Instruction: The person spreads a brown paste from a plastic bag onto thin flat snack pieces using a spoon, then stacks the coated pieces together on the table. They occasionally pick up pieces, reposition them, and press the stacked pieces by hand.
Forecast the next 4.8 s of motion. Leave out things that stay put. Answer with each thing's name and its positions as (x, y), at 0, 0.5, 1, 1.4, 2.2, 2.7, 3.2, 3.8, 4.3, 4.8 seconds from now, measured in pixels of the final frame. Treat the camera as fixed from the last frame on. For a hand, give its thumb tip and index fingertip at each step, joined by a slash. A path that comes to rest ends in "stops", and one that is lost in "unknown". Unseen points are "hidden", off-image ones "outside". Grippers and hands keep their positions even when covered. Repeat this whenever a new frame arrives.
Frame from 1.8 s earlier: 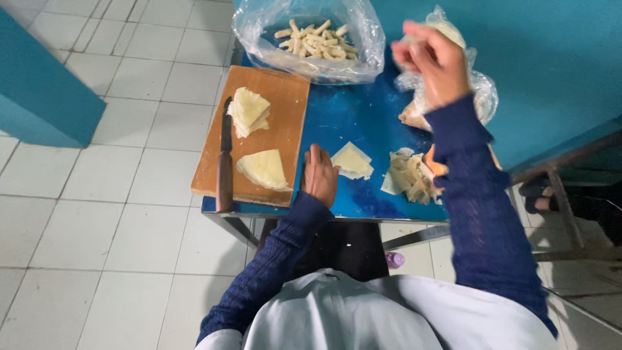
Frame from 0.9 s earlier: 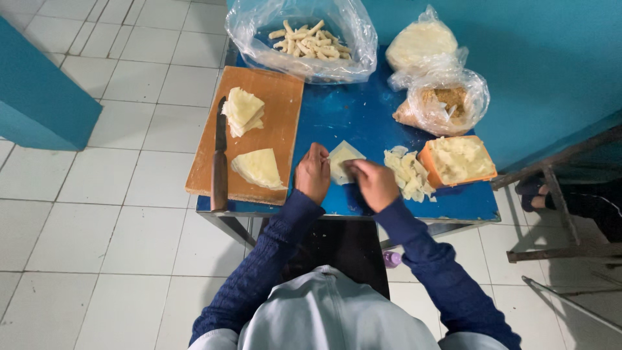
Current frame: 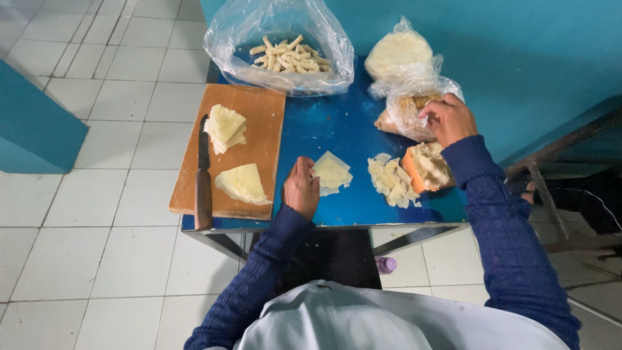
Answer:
white plastic spoon: hidden (451, 108) (463, 112) (465, 113) (353, 167) (352, 171) (430, 116) (426, 119) stops
left hand: (316, 179)/(310, 164) (314, 179)/(309, 165) (313, 180)/(308, 165) (314, 179)/(309, 163) (317, 173)/(311, 156) (320, 170)/(312, 152) (328, 171)/(319, 156) (318, 188)/(324, 166) (327, 191)/(328, 174) (331, 172)/(329, 168)
right hand: (430, 116)/(426, 111) (453, 103)/(447, 103) (470, 103)/(461, 104) (472, 102)/(464, 103) (356, 163)/(347, 162) (362, 170)/(353, 166) (435, 124)/(438, 107) (350, 179)/(356, 174) (345, 180)/(343, 175) (339, 175)/(343, 174)

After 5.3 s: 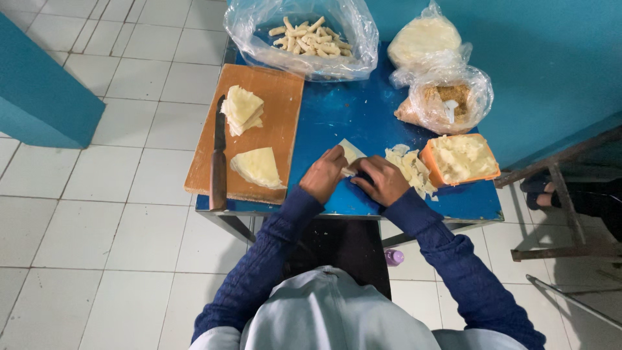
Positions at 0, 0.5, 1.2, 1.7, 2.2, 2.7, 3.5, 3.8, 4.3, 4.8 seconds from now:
thin pastry wrapper: (349, 163) (348, 157) (345, 156) (349, 159) (357, 182) (358, 182) (353, 182) (349, 176) (364, 137) hidden
left hand: (341, 174)/(345, 166) (346, 162)/(347, 159) (333, 154)/(340, 149) (329, 158)/(340, 147) (351, 197)/(358, 183) (352, 183)/(352, 181) (350, 183)/(352, 174) (341, 171)/(344, 162) (332, 154)/(330, 148) (349, 147)/(348, 140)
right hand: (354, 178)/(357, 167) (348, 162)/(352, 158) (350, 166)/(350, 159) (361, 169)/(361, 164) (366, 187)/(364, 182) (360, 190)/(362, 183) (364, 186)/(359, 178) (375, 191)/(356, 174) (372, 138)/(369, 117) (469, 99)/(464, 91)

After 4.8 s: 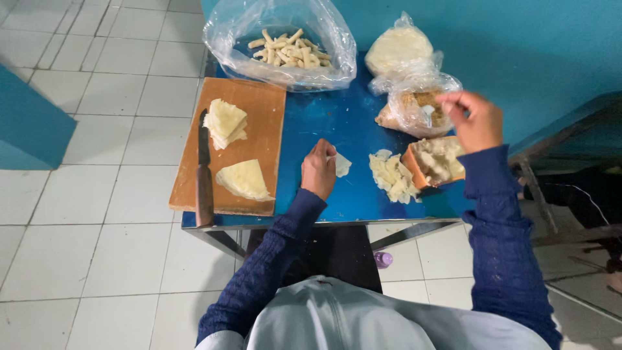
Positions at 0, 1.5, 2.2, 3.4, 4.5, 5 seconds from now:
white plastic spoon: (429, 115) (441, 107) (452, 112) (393, 143) (352, 177) (390, 149)
thin pastry wrapper: (340, 164) (331, 183) stops
left hand: (333, 154)/(331, 148) (314, 186)/(310, 170) (310, 188)/(306, 167) (312, 185)/(307, 164) (321, 180)/(315, 159) (325, 183)/(320, 163)
right hand: (442, 104)/(437, 97) (451, 106)/(451, 104) (474, 115)/(474, 112) (423, 151)/(421, 145) (381, 180)/(377, 180) (414, 145)/(405, 134)

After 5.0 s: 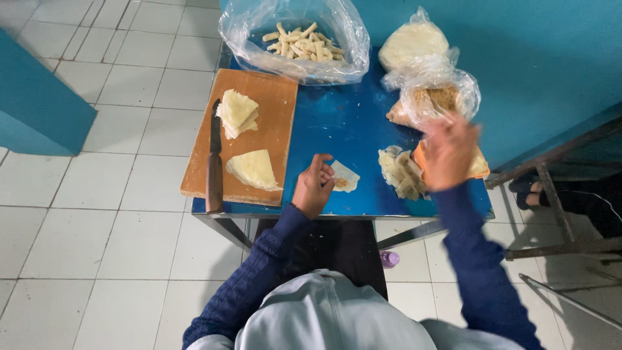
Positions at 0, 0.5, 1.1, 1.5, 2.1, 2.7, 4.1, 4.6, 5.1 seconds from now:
white plastic spoon: (403, 147) (445, 118) stops
stack of pastry wrappers: (253, 170) (253, 170) (253, 170) (253, 170) (253, 170) (253, 170) (253, 167) (294, 162) (304, 176)
left hand: (335, 179)/(331, 159) (340, 194)/(338, 170) (340, 195)/(337, 178) (334, 174)/(334, 172) (333, 177)/(332, 173) (330, 176)/(331, 170) (247, 166)/(235, 154) (300, 173)/(284, 156) (314, 175)/(303, 165)
right hand: (429, 143)/(419, 132) (355, 177)/(359, 173) (349, 183)/(349, 178) (345, 175)/(344, 171) (341, 180)/(344, 174) (347, 177)/(341, 169) (252, 185)/(254, 166) (306, 173)/(307, 164) (335, 170)/(331, 169)

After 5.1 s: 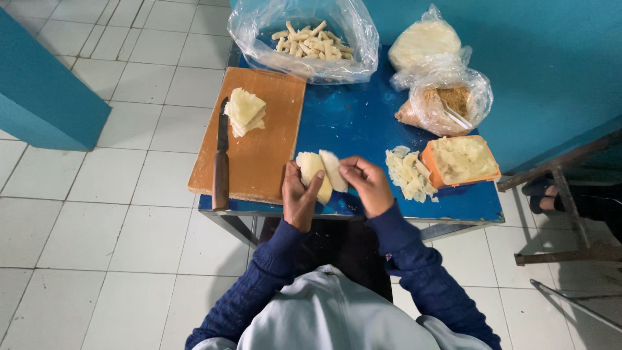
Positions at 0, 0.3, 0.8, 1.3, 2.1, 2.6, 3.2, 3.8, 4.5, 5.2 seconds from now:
stack of pastry wrappers: (313, 173) (314, 177) (324, 175) (325, 177) (301, 175) (309, 173) (307, 180) (305, 180) (322, 173) (325, 180)
thin pastry wrapper: (333, 170) (359, 157) hidden hidden hidden hidden hidden hidden hidden hidden
thin pastry wrapper: hidden hidden (337, 169) (343, 178) (368, 161) (343, 152) (343, 152) (343, 152) hidden hidden
thin pastry wrapper: hidden hidden hidden hidden hidden hidden (371, 150) (347, 156) stops
left hand: (323, 172)/(312, 163) (317, 173)/(307, 164) (334, 176)/(316, 171) (333, 183)/(316, 171) (298, 175)/(289, 164) (300, 171)/(299, 158) (300, 175)/(299, 172) (289, 177)/(292, 174) (310, 179)/(316, 157) (327, 181)/(323, 160)
right hand: (344, 168)/(340, 167) (365, 155)/(361, 151) (347, 176)/(339, 172) (350, 180)/(341, 175) (373, 148)/(368, 148) (349, 163)/(345, 158) (370, 145)/(371, 142) (346, 169)/(345, 164) (329, 181)/(333, 172) (339, 182)/(336, 182)

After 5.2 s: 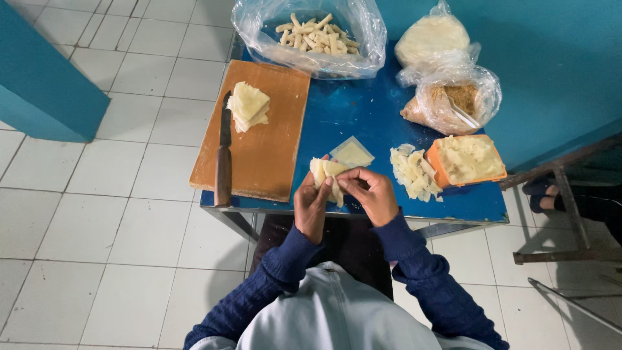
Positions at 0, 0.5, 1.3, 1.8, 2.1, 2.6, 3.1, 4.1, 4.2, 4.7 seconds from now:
stack of pastry wrappers: (328, 177) (330, 177) (329, 179) (326, 180) (323, 180) (327, 180) (330, 180) (313, 179) (312, 178) (320, 174)
thin pastry wrapper: hidden hidden hidden (346, 178) (337, 174) (337, 176) (350, 184) (346, 155) stops
left hand: (330, 178)/(326, 157) (328, 179)/(326, 157) (333, 185)/(326, 159) (332, 183)/(327, 160) (334, 183)/(331, 166) (332, 180)/(334, 170) (339, 192)/(332, 170) (310, 178)/(312, 166) (299, 175)/(309, 165) (307, 175)/(317, 161)
right hand: (342, 180)/(340, 179) (343, 182)/(342, 180) (343, 182)/(343, 180) (358, 176)/(354, 178) (354, 179)/(346, 172) (344, 195)/(347, 173) (361, 185)/(353, 170) (361, 157)/(360, 153) (355, 165)/(353, 161) (341, 176)/(346, 166)

